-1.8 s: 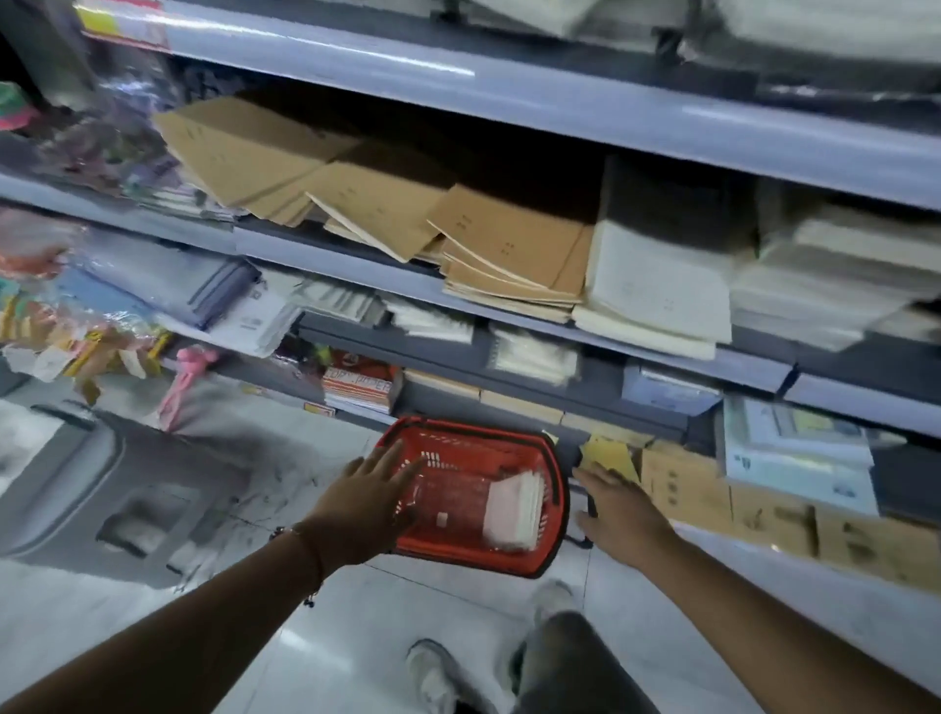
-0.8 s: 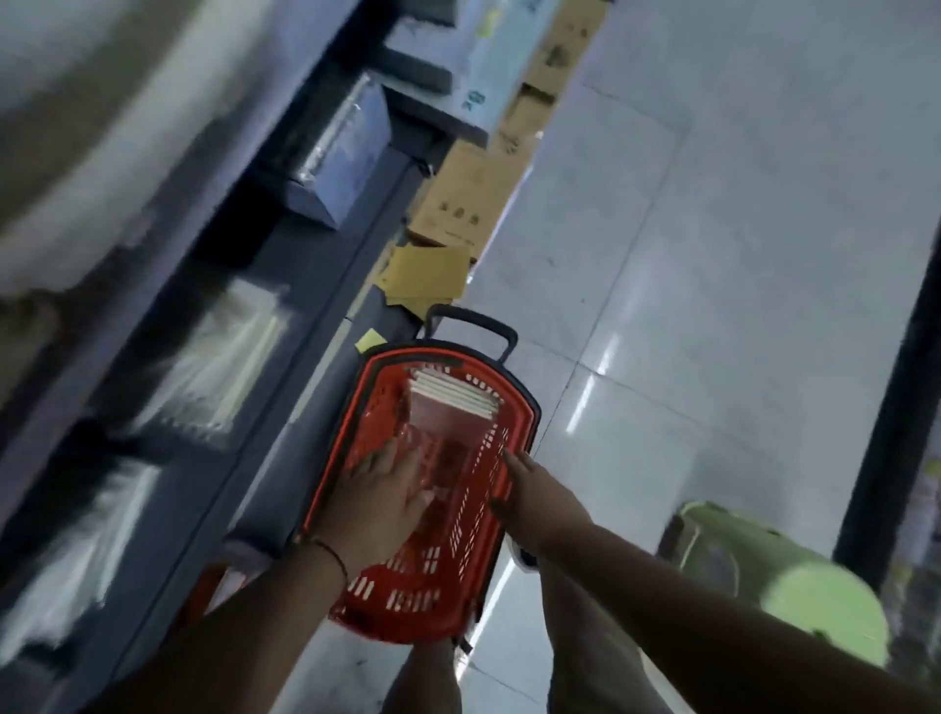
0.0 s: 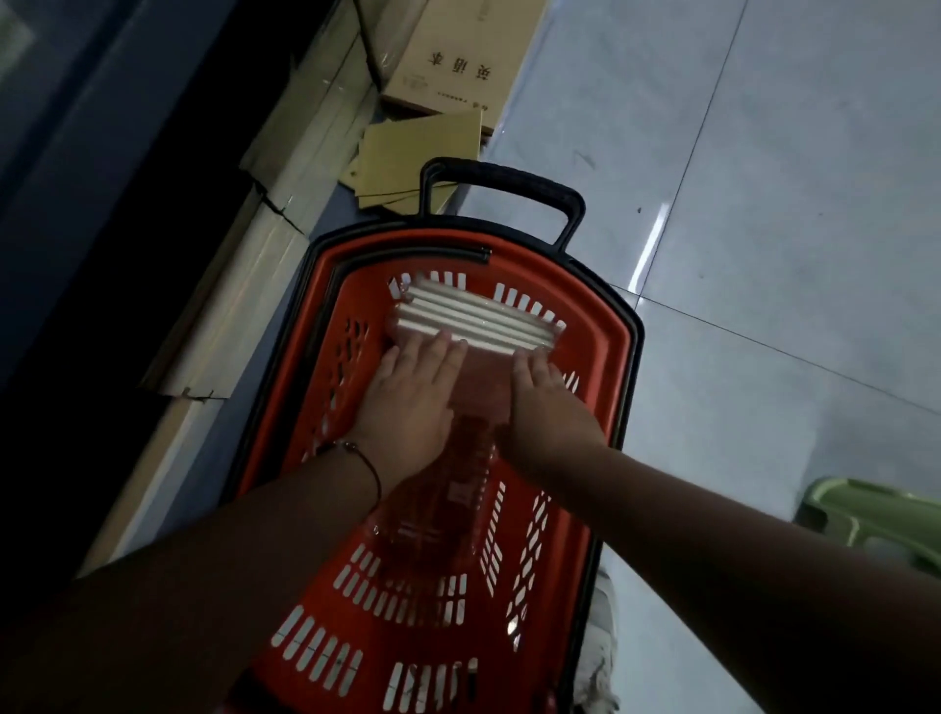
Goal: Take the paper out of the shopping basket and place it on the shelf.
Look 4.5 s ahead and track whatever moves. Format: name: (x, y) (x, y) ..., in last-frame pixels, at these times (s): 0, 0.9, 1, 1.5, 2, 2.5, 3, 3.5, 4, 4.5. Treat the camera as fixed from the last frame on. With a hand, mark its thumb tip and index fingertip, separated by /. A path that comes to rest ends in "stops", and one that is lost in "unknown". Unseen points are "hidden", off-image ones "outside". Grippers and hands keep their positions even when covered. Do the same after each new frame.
white plastic-wrapped spiral notebook: (473, 383) (391, 532) (348, 615) outside outside hidden hidden hidden hidden hidden
left hand: (453, 406)/(458, 332) (259, 588)/(255, 586) outside/(138, 708) outside unknown
right hand: (495, 422)/(518, 339) (429, 452)/(429, 422) (407, 549)/(390, 499) outside outside unknown

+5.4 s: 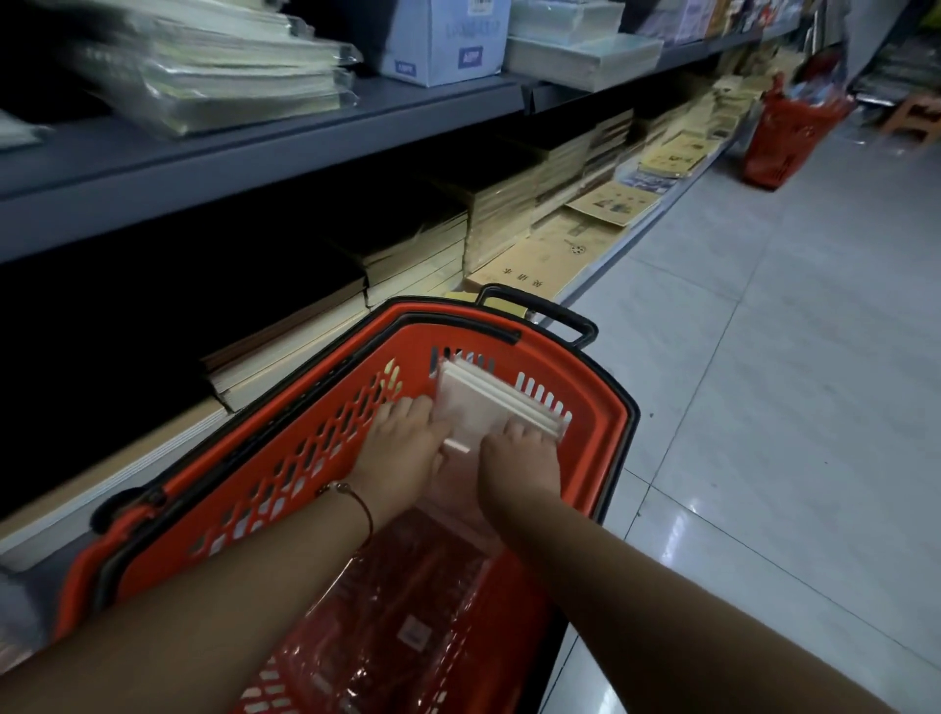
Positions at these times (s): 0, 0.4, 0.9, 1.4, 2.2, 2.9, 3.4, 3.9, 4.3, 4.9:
white plastic-wrapped spiral notebook: (468, 474) (413, 518) outside hidden hidden hidden hidden hidden hidden hidden
white plastic-wrapped spiral notebook: hidden (485, 451) (485, 451) (485, 451) (485, 451) (485, 451) (485, 451) (485, 451) (477, 471) (360, 527)
left hand: (438, 457)/(445, 438) (362, 500)/(337, 505) unknown
right hand: (493, 461)/(497, 441) (419, 460)/(429, 469) (52, 600)/(28, 519) unknown

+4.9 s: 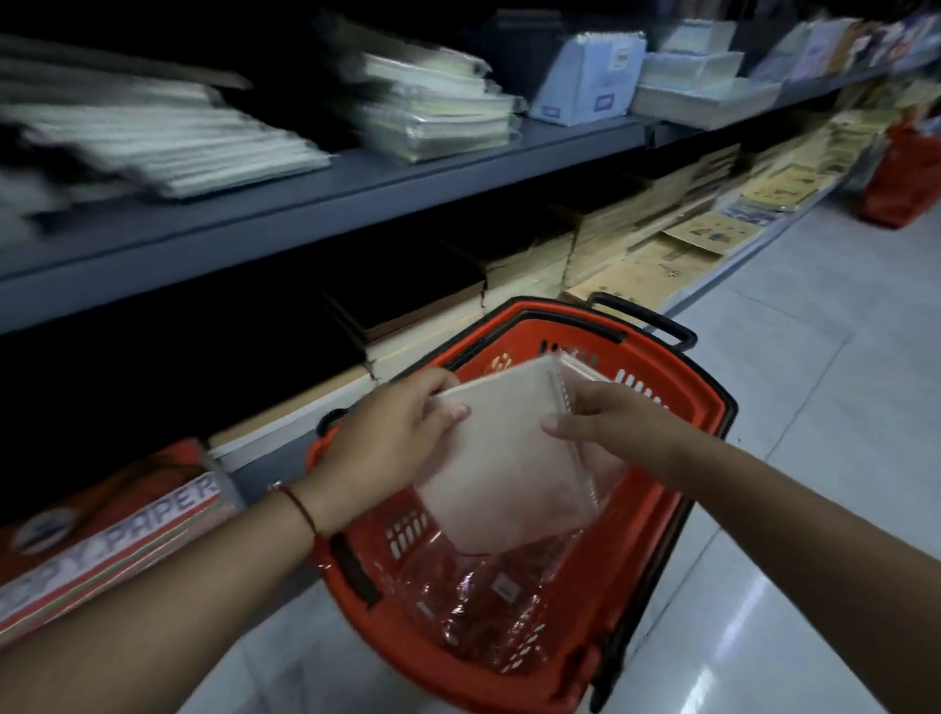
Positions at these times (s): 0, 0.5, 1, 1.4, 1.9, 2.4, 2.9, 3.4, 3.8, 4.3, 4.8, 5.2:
white plastic-wrapped spiral notebook: (503, 456) (182, 318) outside outside outside outside stops
white plastic-wrapped spiral notebook: hidden (394, 625) (394, 625) (394, 625) (394, 625) (394, 625) (566, 449) (564, 443) (525, 467) (441, 466) hidden hidden
right hand: (545, 422)/(535, 414) (270, 372)/(237, 336) outside outside unknown

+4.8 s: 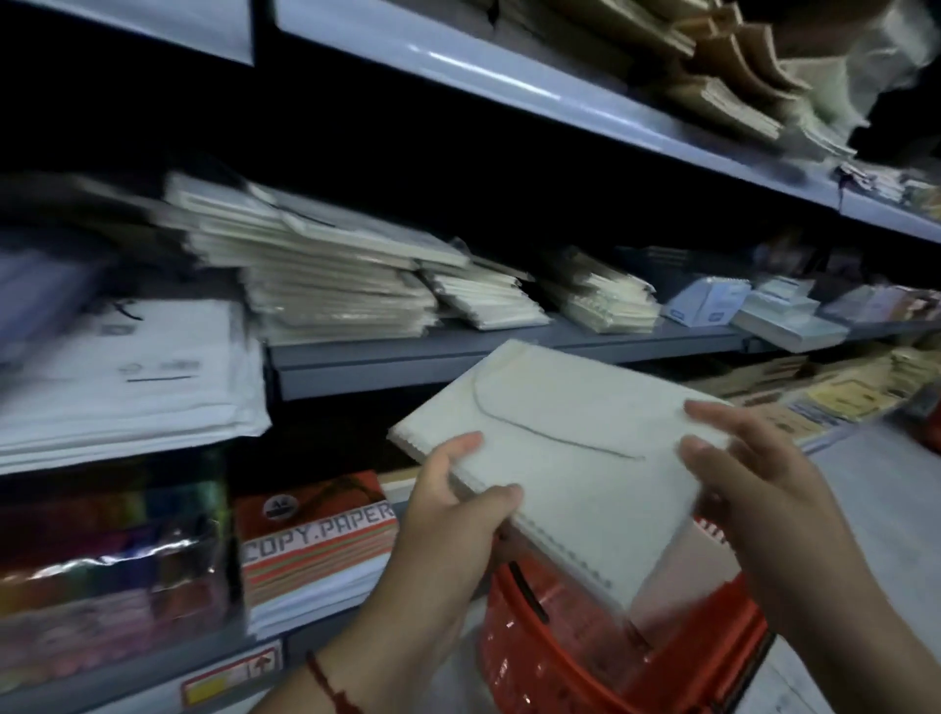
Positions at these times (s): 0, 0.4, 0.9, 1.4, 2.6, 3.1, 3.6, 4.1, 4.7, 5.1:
white plastic-wrapped spiral notebook: (559, 453) (518, 336) (376, 244) (318, 206) hidden hidden hidden (237, 193) (237, 193) hidden
white plastic-wrapped spiral notebook: (688, 574) (688, 574) hidden hidden (670, 553) (642, 562) (651, 477) (673, 394) (375, 223) (346, 212)
left hand: (521, 489)/(495, 437) (475, 332)/(496, 266) (328, 183)/(307, 141) (253, 198)/(264, 194) (537, 527)/(547, 486) (538, 521)/(546, 477) (577, 495)/(559, 435) (657, 421)/(629, 361) (370, 266)/(350, 222) (346, 226)/(310, 232)
right hand: (676, 436)/(673, 403) (650, 415)/(646, 390) (490, 288)/(494, 266) (361, 230)/(362, 208) (695, 540)/(715, 524) (664, 565)/(670, 569) (704, 481)/(683, 465) (760, 427)/(711, 362) (507, 314)/(453, 241) (411, 278)/(399, 216)

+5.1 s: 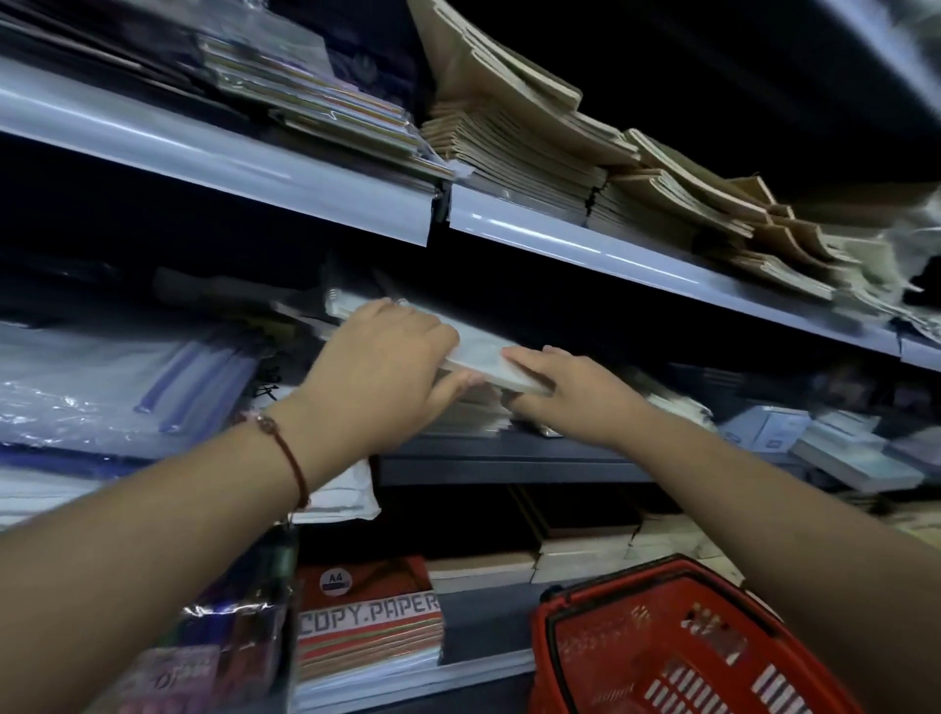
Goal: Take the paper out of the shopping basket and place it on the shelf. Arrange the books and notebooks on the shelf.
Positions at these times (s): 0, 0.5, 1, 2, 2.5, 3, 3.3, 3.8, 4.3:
white plastic-wrapped spiral notebook: (470, 347) (468, 346) (648, 60) hidden hidden hidden hidden hidden hidden
left hand: (482, 368)/(439, 359) (461, 358)/(438, 324) outside/(526, 65) unknown
right hand: (507, 397)/(500, 343) (484, 384)/(485, 335) (664, 90)/(619, 97) outside outside outside outside outside outside

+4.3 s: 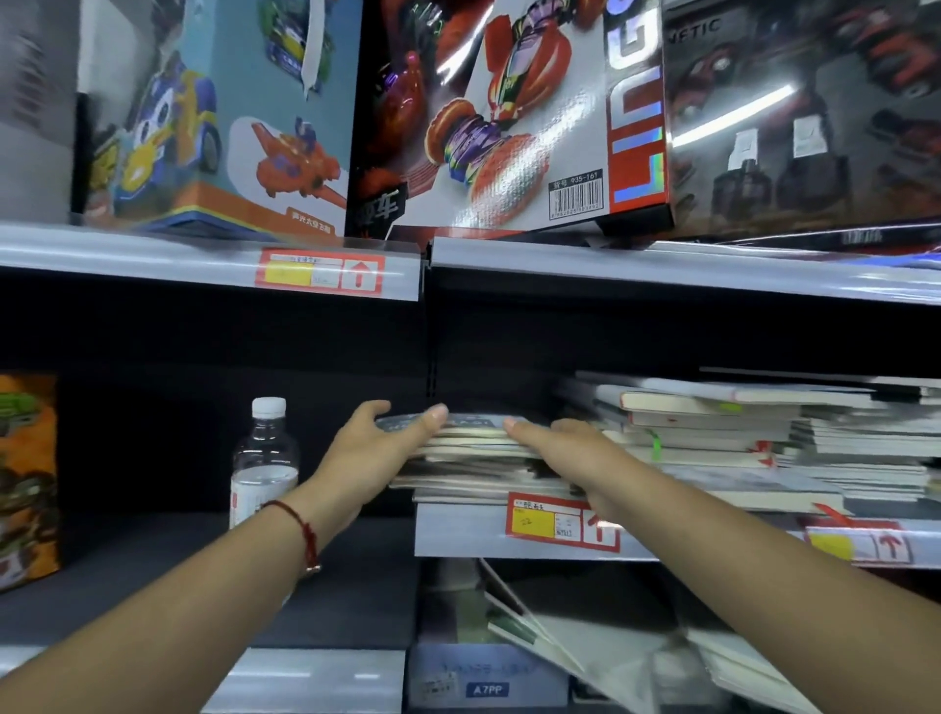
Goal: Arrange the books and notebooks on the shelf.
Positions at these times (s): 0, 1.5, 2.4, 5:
stack of thin notebooks with blue-gray covers: (463, 453) (483, 449) (482, 448) (532, 451)
left hand: (443, 400)/(396, 396) (469, 482)/(447, 412) (447, 423)/(390, 390) (497, 483)/(533, 448)
right hand: (502, 411)/(546, 420) (512, 485)/(532, 424) (524, 391)/(556, 413) (593, 447)/(548, 397)

